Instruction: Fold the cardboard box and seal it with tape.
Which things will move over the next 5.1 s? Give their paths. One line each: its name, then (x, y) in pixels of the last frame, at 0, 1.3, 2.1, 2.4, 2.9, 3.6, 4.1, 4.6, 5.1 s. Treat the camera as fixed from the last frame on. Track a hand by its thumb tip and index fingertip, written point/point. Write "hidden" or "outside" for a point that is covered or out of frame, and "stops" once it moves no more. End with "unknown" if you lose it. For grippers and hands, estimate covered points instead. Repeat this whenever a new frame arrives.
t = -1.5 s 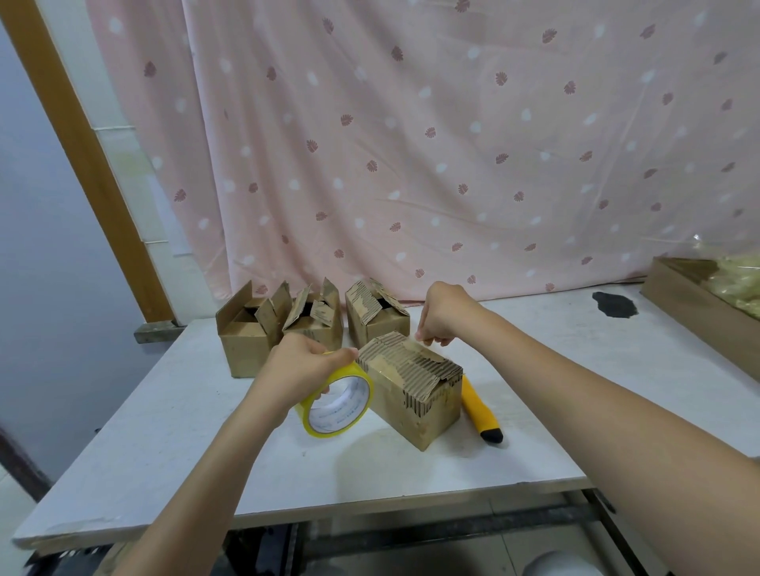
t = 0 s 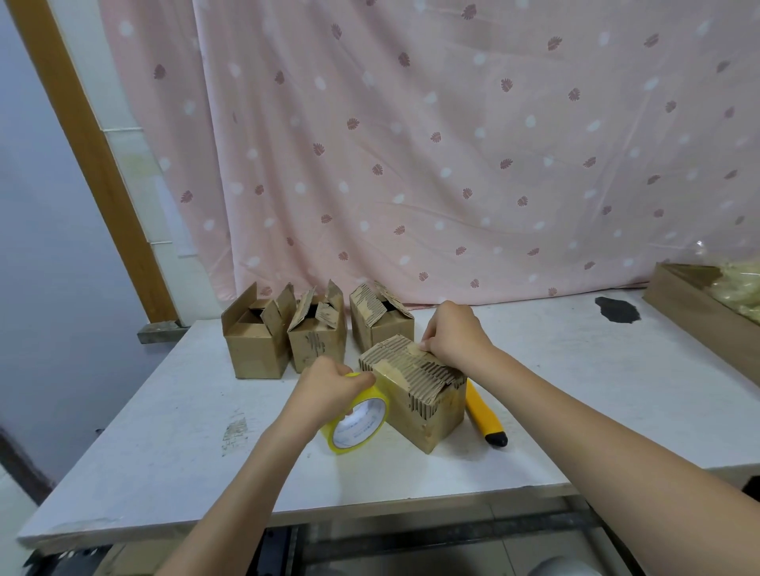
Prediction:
yellow tape roll: (356, 418) (355, 417) (356, 420) (352, 412) (343, 394) (332, 401) (349, 387) (347, 373) (350, 378)
small cardboard box with striped flaps: (414, 390) (408, 393) (416, 399) (421, 397) (416, 404) (410, 403) (430, 403) (405, 418) (391, 427)
left hand: (370, 378)/(338, 385) (374, 374)/(341, 386) (371, 377)/(329, 398) (368, 368)/(326, 385) (357, 346)/(318, 375) (344, 353)/(315, 379) (363, 339)/(330, 360) (373, 327)/(337, 332) (382, 327)/(340, 343)
right hand: (423, 346)/(428, 345) (390, 391)/(392, 357) (376, 375)/(404, 364) (379, 370)/(416, 348) (381, 364)/(417, 362) (388, 357)/(422, 362) (418, 351)/(409, 355) (439, 361)/(416, 360) (382, 465)/(396, 359)

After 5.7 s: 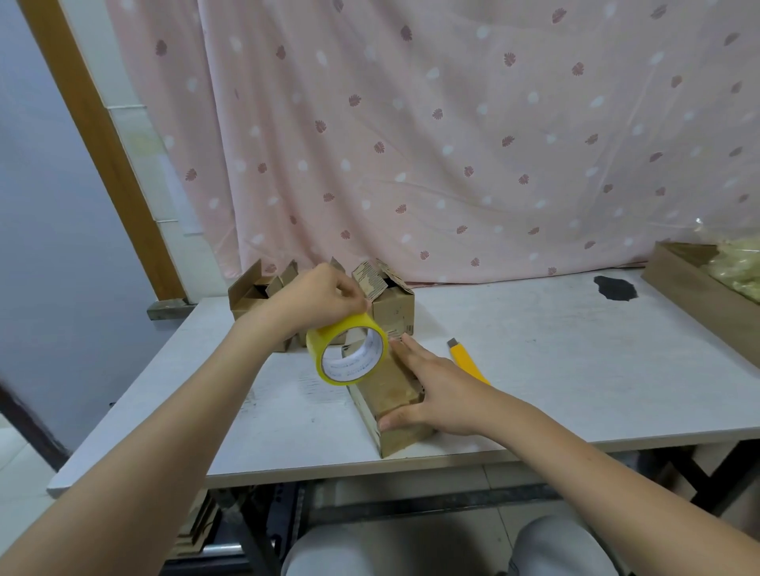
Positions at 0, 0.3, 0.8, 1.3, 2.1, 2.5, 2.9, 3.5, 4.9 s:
yellow tape roll: (348, 350) (318, 374) (320, 393) (332, 391) (328, 390) (323, 395) (349, 358) (390, 329) (345, 362)
small cardboard box with striped flaps: (389, 398) (389, 393) (389, 393) (394, 389) (389, 390) (388, 389) (401, 380) (421, 381) (414, 385)
left hand: (370, 299)/(366, 311) (344, 327)/(337, 338) (343, 344)/(370, 358) (367, 361)/(362, 359) (336, 371)/(355, 349) (333, 377)/(355, 355) (348, 340)/(383, 326) (385, 307)/(415, 288) (347, 339)/(380, 327)
right hand: (375, 425)/(385, 333) (376, 426)/(389, 338) (373, 422)/(383, 340) (360, 423)/(373, 340) (372, 406)/(365, 342) (369, 392)/(371, 339) (393, 363)/(397, 321) (430, 355)/(426, 318) (407, 398)/(424, 334)

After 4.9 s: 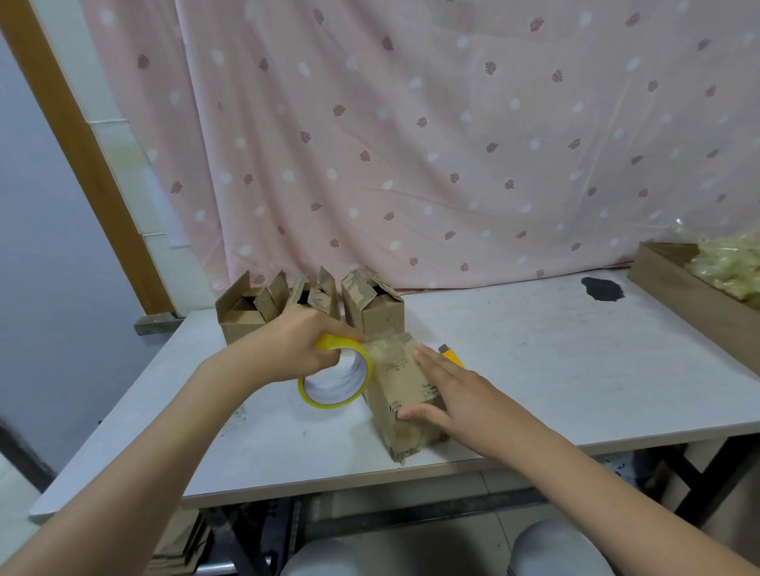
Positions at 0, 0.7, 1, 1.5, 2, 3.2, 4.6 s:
yellow tape roll: (335, 373) (337, 404) (342, 402) (340, 400) (322, 393) (323, 413) (316, 418)
small cardboard box with striped flaps: (405, 394) (401, 396) (399, 397) (398, 395) (398, 390) (392, 404) (389, 401)
left hand: (336, 350)/(369, 337) (335, 384)/(375, 358) (340, 379)/(377, 357) (339, 387)/(358, 353) (319, 378)/(341, 352) (337, 383)/(365, 360) (321, 391)/(356, 371)
right hand: (397, 408)/(413, 342) (393, 411)/(408, 344) (355, 412)/(372, 334) (378, 394)/(377, 353) (384, 369)/(381, 331) (387, 356)/(377, 326) (368, 397)/(405, 377)

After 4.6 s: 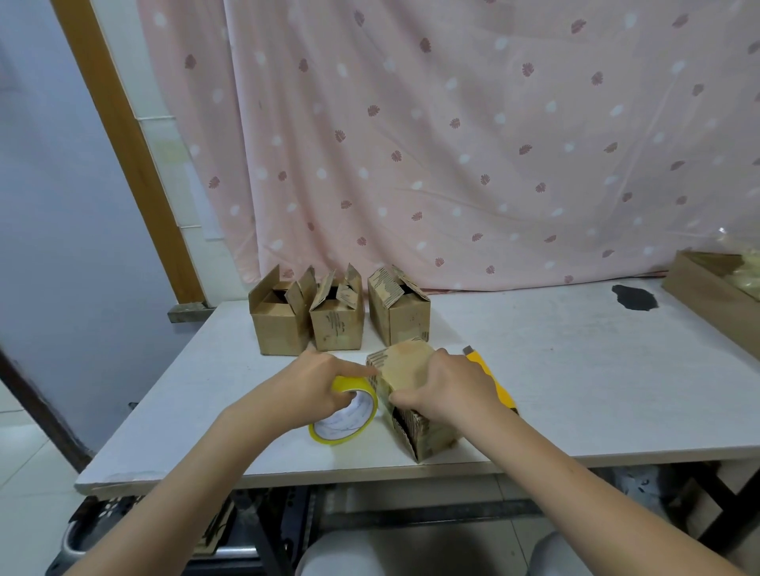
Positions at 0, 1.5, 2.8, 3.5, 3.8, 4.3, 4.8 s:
yellow tape roll: (343, 410) (362, 363) (359, 379) (386, 360) (389, 353) (380, 354) (365, 356)
small cardboard box with striped flaps: (416, 398) (428, 391) (436, 390) (449, 391) (446, 398) (422, 402) (410, 400)
left hand: (349, 384)/(384, 366) (369, 349)/(387, 321) (340, 358)/(394, 343) (382, 328)/(427, 321) (382, 330)/(423, 320) (384, 326)/(413, 319) (378, 332)/(399, 316)
right hand: (395, 392)/(431, 375) (397, 373)/(416, 348) (423, 364)/(429, 370) (410, 397)/(430, 341) (423, 395)/(423, 336) (400, 379)/(419, 333) (372, 402)/(394, 338)

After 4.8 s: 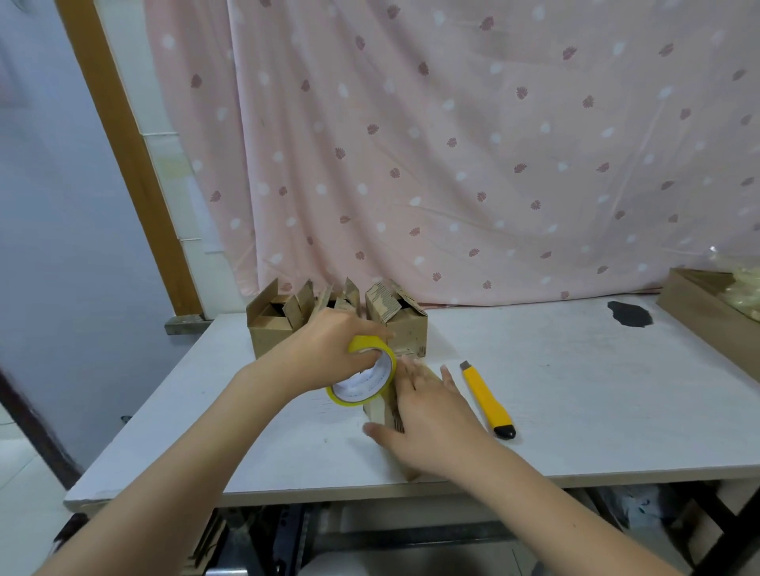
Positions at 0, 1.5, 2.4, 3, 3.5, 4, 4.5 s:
yellow tape roll: (361, 371) (321, 424) (341, 435) (348, 426) stops
left hand: (374, 346)/(395, 331) (335, 393)/(369, 377) (346, 399)/(378, 363) (344, 402)/(374, 370) (347, 409)/(357, 365) (352, 414)/(349, 384) (347, 411)/(350, 375)
right hand: (367, 418)/(390, 353) (378, 407)/(379, 357) (368, 404)/(379, 364) (391, 374)/(388, 377) (366, 375)/(398, 373) (371, 384)/(406, 359) (375, 380)/(414, 348)

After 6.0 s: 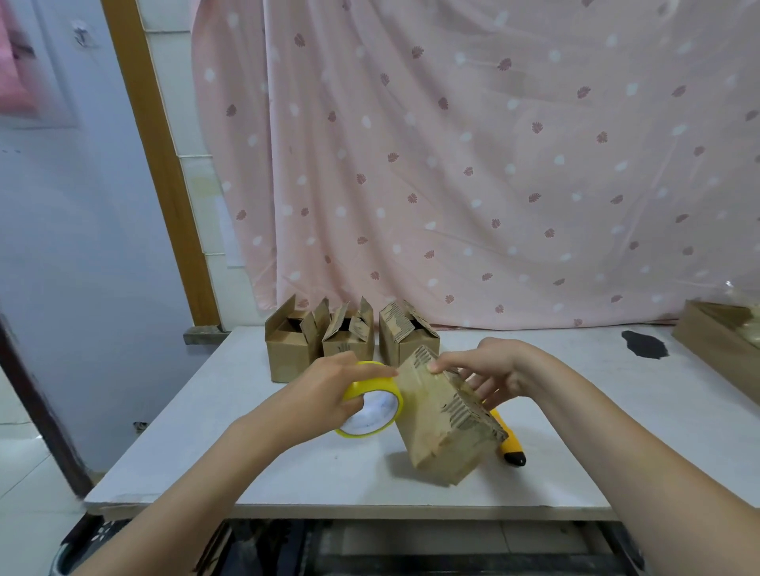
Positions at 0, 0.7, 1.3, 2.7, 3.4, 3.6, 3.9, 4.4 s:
yellow tape roll: (368, 403) (348, 420) (371, 414) (381, 405) (363, 434) (367, 438) (367, 439) (373, 436)
small cardboard box with striped flaps: (446, 417) (432, 429) (447, 429) (447, 434) (440, 435) (440, 434) (440, 434) (450, 439)
left hand: (362, 387)/(400, 366) (342, 393)/(396, 379) (362, 383)/(417, 385) (377, 389)/(416, 373) (355, 406)/(410, 387) (361, 410)/(412, 391) (357, 410)/(410, 391) (382, 422)/(413, 385)
right hand: (430, 373)/(459, 380) (424, 385)/(449, 406) (447, 383)/(456, 393) (409, 438)/(421, 376) (417, 430)/(421, 377) (419, 432)/(419, 381) (407, 419)/(414, 386) (408, 390)/(443, 395)

